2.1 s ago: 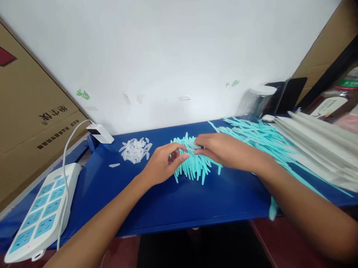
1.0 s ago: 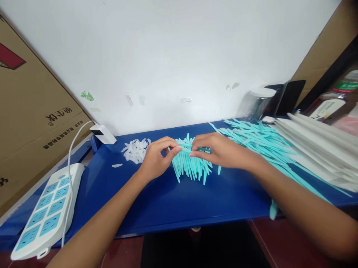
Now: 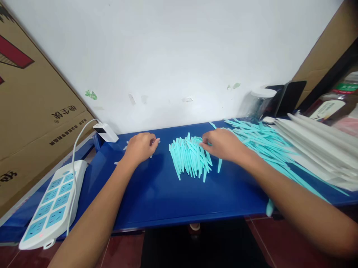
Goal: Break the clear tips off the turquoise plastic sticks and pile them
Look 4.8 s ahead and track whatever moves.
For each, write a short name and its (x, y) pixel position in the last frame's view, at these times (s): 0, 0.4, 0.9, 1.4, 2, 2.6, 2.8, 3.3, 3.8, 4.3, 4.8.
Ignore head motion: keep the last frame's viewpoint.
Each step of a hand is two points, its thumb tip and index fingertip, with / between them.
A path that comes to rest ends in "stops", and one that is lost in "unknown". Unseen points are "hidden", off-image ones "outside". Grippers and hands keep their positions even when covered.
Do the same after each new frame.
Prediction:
turquoise plastic sticks: (198, 141) (198, 147) (204, 148) (224, 156) (214, 160) (210, 162) (210, 162) hidden hidden hidden hidden
small bunch of turquoise plastic sticks: hidden hidden hidden (219, 131) (219, 131) (207, 130) (224, 125) (218, 131) (214, 129) (214, 135) (213, 135)
clear plastic tips: (158, 140) (148, 136) (149, 137) (144, 140) hidden hidden hidden hidden hidden hidden hidden
left hand: (159, 140)/(153, 146) (149, 137)/(145, 141) (148, 137)/(144, 141) (147, 140)/(141, 141) (162, 142)/(158, 145) (172, 144)/(172, 143) (172, 146)/(172, 146) (171, 145)/(170, 148) stops
right hand: (203, 144)/(207, 147) (202, 147)/(205, 148) (199, 139)/(202, 142) (219, 153)/(235, 154) (210, 156)/(221, 161) (212, 135)/(212, 135) (221, 125)/(224, 129) (217, 134)/(223, 133) (218, 133)/(222, 133) (217, 141)/(223, 141) (217, 139)/(221, 138)

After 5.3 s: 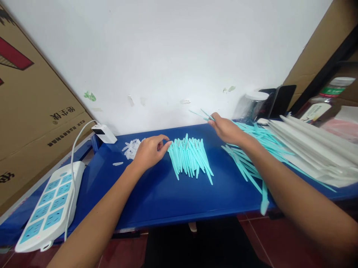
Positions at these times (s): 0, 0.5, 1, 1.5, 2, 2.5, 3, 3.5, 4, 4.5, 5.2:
small bunch of turquoise plastic sticks: (206, 117) (184, 141) (188, 149) (188, 148) (188, 144) (200, 135) (210, 150) (198, 145) (192, 146) (195, 153) (194, 155)
left hand: (170, 144)/(169, 142) (172, 141)/(166, 151) (181, 155)/(178, 155) (178, 151)/(175, 154) (174, 147)/(170, 155) (146, 141)/(139, 148) (148, 143)/(141, 145) (172, 141)/(170, 138) (178, 146)/(176, 153) (187, 156)/(185, 161) (181, 151)/(180, 158)
right hand: (209, 123)/(210, 125) (187, 148)/(189, 147) (186, 155)/(195, 158) (188, 153)/(194, 156) (190, 146)/(197, 152) (202, 136)/(208, 141) (204, 155)/(216, 157) (195, 153)/(209, 158) (195, 154)/(202, 157) (190, 162)/(191, 164) (188, 150)/(197, 158)

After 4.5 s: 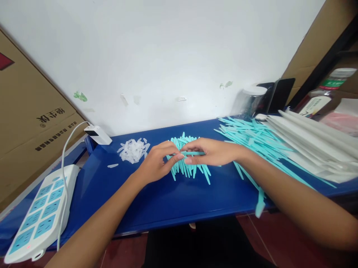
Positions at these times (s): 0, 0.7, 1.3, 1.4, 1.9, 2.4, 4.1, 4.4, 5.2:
small bunch of turquoise plastic sticks: (191, 153) (190, 156) (184, 152) (184, 153) (197, 141) (197, 141) (202, 128) (187, 153) (189, 148)
clear plastic tips: hidden (176, 154) (175, 152) (176, 152) (151, 137) stops
left hand: (182, 157)/(181, 162) (177, 152)/(176, 159) (177, 151)/(175, 159) (177, 152)/(174, 160) (150, 134)/(146, 144) stops
right hand: (185, 164)/(187, 165) (183, 150)/(193, 159) (183, 155)/(191, 160) (184, 156)/(194, 160) (198, 140)/(204, 146) (198, 141)/(201, 145) (205, 133)/(202, 130) (186, 161)/(179, 153) (186, 144)/(188, 146)

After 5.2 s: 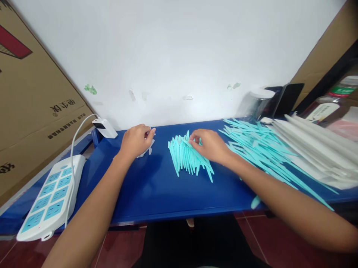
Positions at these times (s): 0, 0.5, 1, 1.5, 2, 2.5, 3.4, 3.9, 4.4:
small bunch of turquoise plastic sticks: (194, 145) (197, 147) (203, 137) (218, 155) (210, 159) stops
few turquoise plastic sticks: hidden hidden hidden hidden hidden hidden (232, 160) (230, 161) (227, 142)
clear plastic tips: (154, 132) (154, 132) (154, 132) (154, 132) (155, 132) (155, 133) (145, 137) hidden hidden
left hand: (154, 131)/(149, 139) (154, 131)/(149, 140) (154, 131)/(149, 140) (155, 131)/(149, 140) (155, 131)/(149, 140) (155, 131)/(149, 140) (147, 137)/(141, 145) (148, 135)/(142, 139) (151, 133)/(146, 139)
right hand: (191, 142)/(192, 144) (199, 150)/(199, 146) (199, 129)/(203, 132) (207, 147)/(223, 152) (204, 154)/(217, 160) (196, 156)/(202, 158) (219, 142)/(235, 146) (226, 160)/(235, 156) (221, 134)/(225, 136)

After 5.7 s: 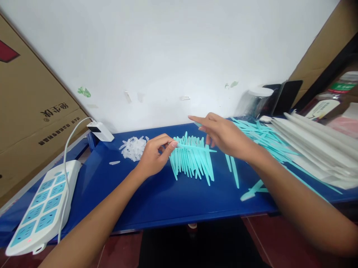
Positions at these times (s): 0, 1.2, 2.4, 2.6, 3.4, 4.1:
few turquoise plastic sticks: (195, 148) (201, 139) (200, 148) (198, 150) (199, 159) (199, 159)
pair of turquoise plastic sticks: (233, 167) (233, 167) (233, 167) (233, 167) (232, 161) (209, 135)
clear plastic tips: (175, 144) (154, 131) (154, 135) (154, 135) (142, 143) hidden
left hand: (178, 144)/(177, 150) (152, 128)/(152, 136) (153, 133)/(149, 141) (153, 133)/(149, 141) (142, 142)/(138, 143) (167, 138)/(163, 142)
right hand: (201, 131)/(188, 123) (198, 140)/(203, 143) (194, 147)/(199, 145) (190, 149)/(198, 149) (221, 156)/(245, 162) (215, 139)/(221, 142)

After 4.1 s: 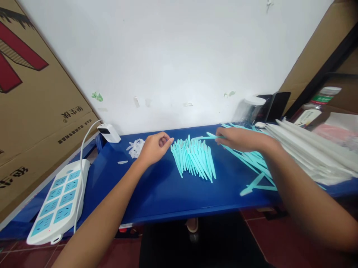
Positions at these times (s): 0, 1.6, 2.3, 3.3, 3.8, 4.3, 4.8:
pair of turquoise plastic sticks: (213, 137) (198, 152) (199, 149) (218, 139) (229, 161) (221, 169) (215, 162)
clear plastic tips: hidden (182, 149) (182, 149) (162, 142) stops
left hand: (174, 139)/(170, 143) (183, 147)/(181, 157) (180, 145)/(176, 155) (161, 139)/(156, 148) stops
right hand: (216, 141)/(222, 144) (191, 151)/(195, 158) (202, 153)/(201, 155) (211, 138)/(213, 141) (221, 152)/(226, 159) (212, 153)/(223, 165) (212, 159)/(225, 166)

